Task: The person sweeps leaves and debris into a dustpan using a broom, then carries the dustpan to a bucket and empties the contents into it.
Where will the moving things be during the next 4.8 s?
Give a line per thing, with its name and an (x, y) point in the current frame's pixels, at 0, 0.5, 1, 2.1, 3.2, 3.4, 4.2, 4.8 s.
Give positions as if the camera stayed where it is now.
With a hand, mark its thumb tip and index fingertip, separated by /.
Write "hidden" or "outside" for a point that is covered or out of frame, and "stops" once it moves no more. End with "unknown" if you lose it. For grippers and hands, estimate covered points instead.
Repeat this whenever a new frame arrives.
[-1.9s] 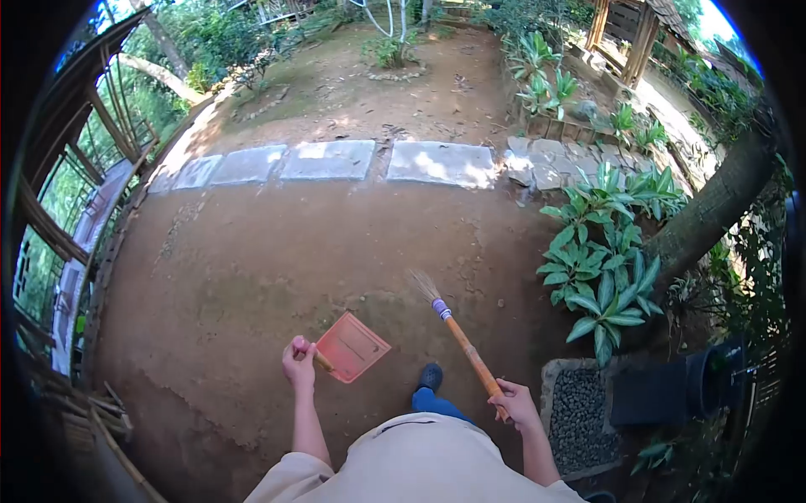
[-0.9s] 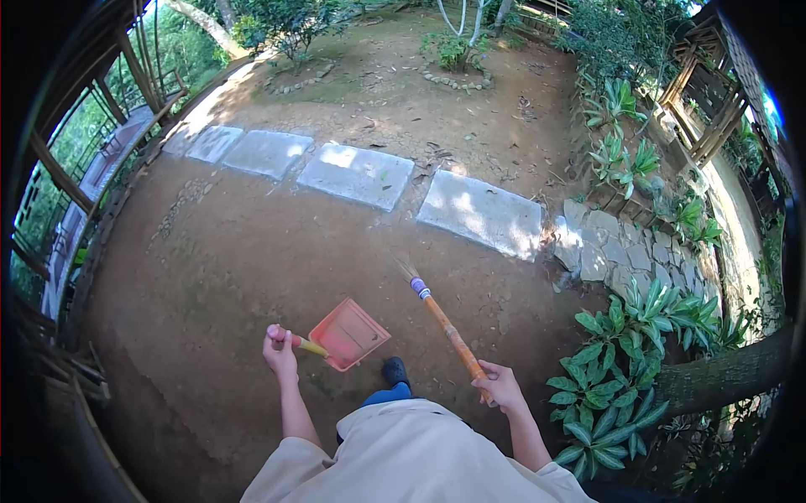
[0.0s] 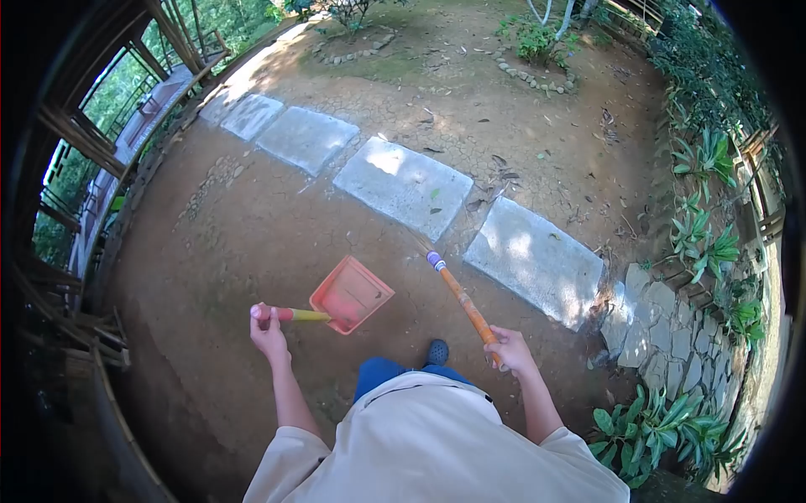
orange long-handled dustpan: (349, 296) (324, 204) (308, 121) (400, 59) (423, 71) (429, 72) (434, 79) (435, 83)
broom with orange handle: (457, 292) (420, 199) (386, 134) (411, 77) (374, 93) (374, 98) (372, 88) (386, 76)
left hand: (273, 310)/(263, 304) (266, 210)/(259, 207) (281, 122)/(277, 118) (389, 47)/(390, 44) (420, 67)/(425, 64) (425, 68)/(430, 65) (426, 79)/(431, 80) (428, 80)/(434, 80)
right hand: (486, 352)/(491, 331) (448, 242)/(456, 232) (395, 160)/(409, 160) (381, 81)/(395, 92) (343, 80)/(346, 95) (342, 84)/(344, 99) (334, 70)/(338, 84) (347, 64)/(354, 76)

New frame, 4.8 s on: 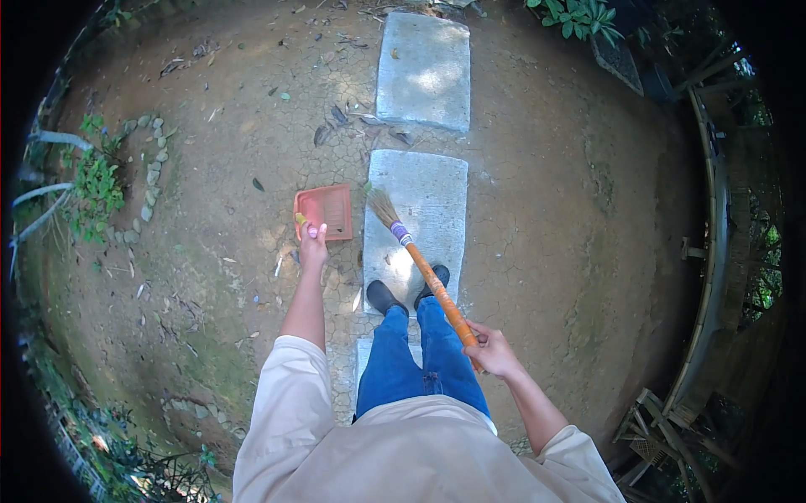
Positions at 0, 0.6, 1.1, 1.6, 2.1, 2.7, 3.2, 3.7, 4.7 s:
orange long-handled dustpan: (322, 211) (313, 220) (307, 236) (306, 281) (305, 291) (296, 309) (298, 313) (284, 332) (281, 355)
broom with orange handle: (424, 269) (425, 251) (392, 282) (398, 249) (369, 302) (344, 264) (342, 300) (328, 267) (310, 330)
left hand: (324, 225)/(309, 221) (308, 249)/(293, 242) (294, 261)/(281, 258) (288, 306)/(276, 306) (302, 324)/(289, 323) (295, 345)/(283, 344) (302, 346)/(290, 346) (288, 382)/(278, 383) (295, 387)/(286, 389)
right hand: (468, 352)/(469, 323) (466, 337)/(469, 306) (468, 359)/(460, 327) (460, 318)/(456, 286) (463, 338)/(449, 310) (426, 302)/(412, 274) (445, 329)/(430, 297) (408, 297)/(399, 268) (399, 347)/(385, 319)

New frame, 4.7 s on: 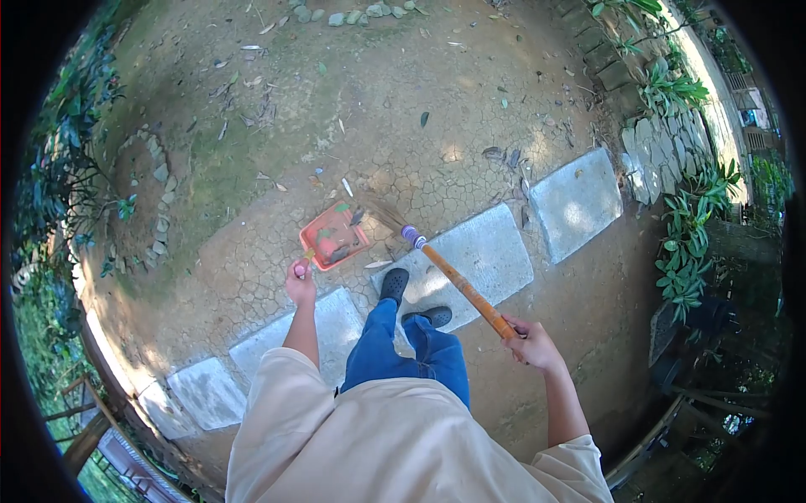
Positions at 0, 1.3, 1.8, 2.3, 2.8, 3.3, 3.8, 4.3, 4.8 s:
orange long-handled dustpan: (332, 236) (322, 291) (312, 296) (291, 311) (283, 302) (282, 304) (285, 299) (283, 300) (286, 292)
broom with orange handle: (442, 265) (411, 360) (351, 384) (354, 397) (319, 399) (331, 384) (307, 394) (337, 377) (311, 382)
left hand: (308, 269)/(297, 261) (283, 314)/(277, 308) (278, 313)/(273, 303) (256, 311)/(251, 306) (252, 311)/(247, 301) (250, 308)/(245, 300) (258, 313)/(251, 300) (249, 310)/(244, 299) (257, 309)/(251, 297)
right hand: (505, 344)/(503, 319) (414, 431)/(427, 412) (361, 449)/(374, 432) (347, 462)/(366, 447) (323, 460)/(336, 444) (332, 445)/(348, 430) (328, 464)/(338, 446) (340, 443)/(357, 426) (329, 448)/(341, 430)

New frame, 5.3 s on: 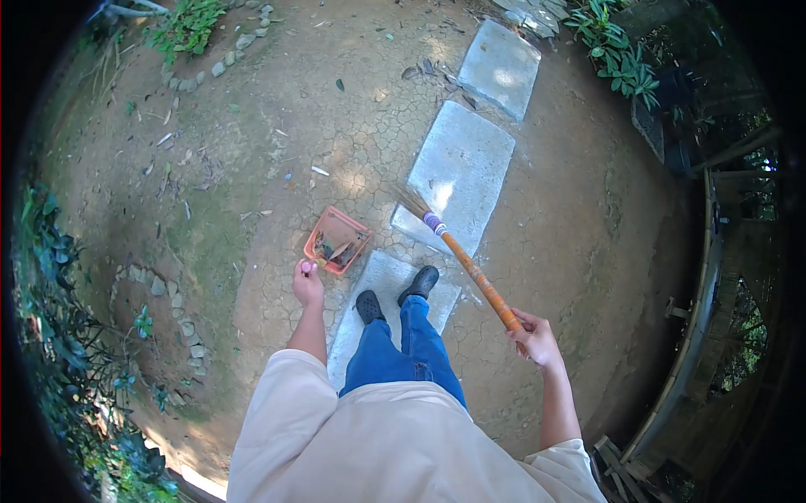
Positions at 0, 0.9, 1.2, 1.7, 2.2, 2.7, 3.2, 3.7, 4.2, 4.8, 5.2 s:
orange long-handled dustpan: (336, 240) (414, 203) (417, 207) (367, 226) (285, 246) (280, 225) (270, 224) (260, 223) (257, 222) (258, 211) (257, 211)
broom with orange handle: (461, 257) (498, 248) (504, 263) (475, 235) (386, 198) (350, 175) (334, 155) (301, 163) (307, 169) (322, 149) (309, 157)
left hand: (315, 265)/(304, 259) (393, 217)/(385, 206) (393, 220)/(384, 210) (335, 250)/(322, 242) (278, 276)/(265, 274) (279, 255)/(266, 255) (261, 259)/(251, 262) (263, 253)/(252, 255) (260, 257)/(249, 259) (259, 241)/(247, 243) (255, 246)/(244, 248)
right hand: (511, 335)/(513, 312) (533, 316)/(533, 297) (548, 342)/(548, 322) (519, 318)/(522, 293) (450, 255)/(450, 232) (427, 191)/(420, 179) (425, 162)/(416, 150) (363, 172)/(358, 159) (385, 170)/(385, 160) (386, 157)/(386, 148) (386, 158)/(386, 148)

